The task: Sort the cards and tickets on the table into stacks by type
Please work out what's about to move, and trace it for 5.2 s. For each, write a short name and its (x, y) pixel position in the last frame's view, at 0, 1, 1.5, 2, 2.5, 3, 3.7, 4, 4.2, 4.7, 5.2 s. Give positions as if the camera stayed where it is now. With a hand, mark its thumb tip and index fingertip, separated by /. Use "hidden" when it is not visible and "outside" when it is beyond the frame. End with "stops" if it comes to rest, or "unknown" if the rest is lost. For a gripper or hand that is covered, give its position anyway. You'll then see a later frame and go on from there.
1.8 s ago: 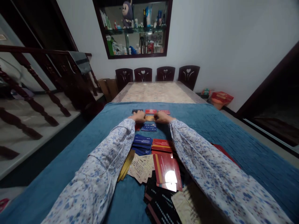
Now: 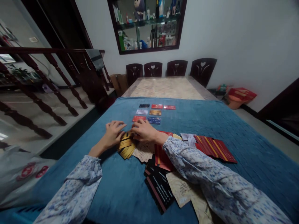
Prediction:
left hand: (123, 131)/(127, 127) (118, 150)/(123, 143) (119, 142)/(123, 142) (119, 137)/(124, 137) (122, 135)/(125, 135) (123, 136)/(127, 137) (122, 135)/(124, 136) (121, 135)/(123, 135) (121, 135)/(124, 134) (121, 135)/(123, 130) (121, 136)/(124, 131)
right hand: (134, 138)/(130, 133) (130, 145)/(131, 141) (131, 137)/(131, 137) (133, 135)/(132, 134) (133, 134)/(133, 133) (133, 133)/(131, 132) (133, 133)/(130, 132) (134, 131)/(131, 132) (133, 132)/(131, 132) (134, 133)/(131, 131) (136, 133)/(130, 129)

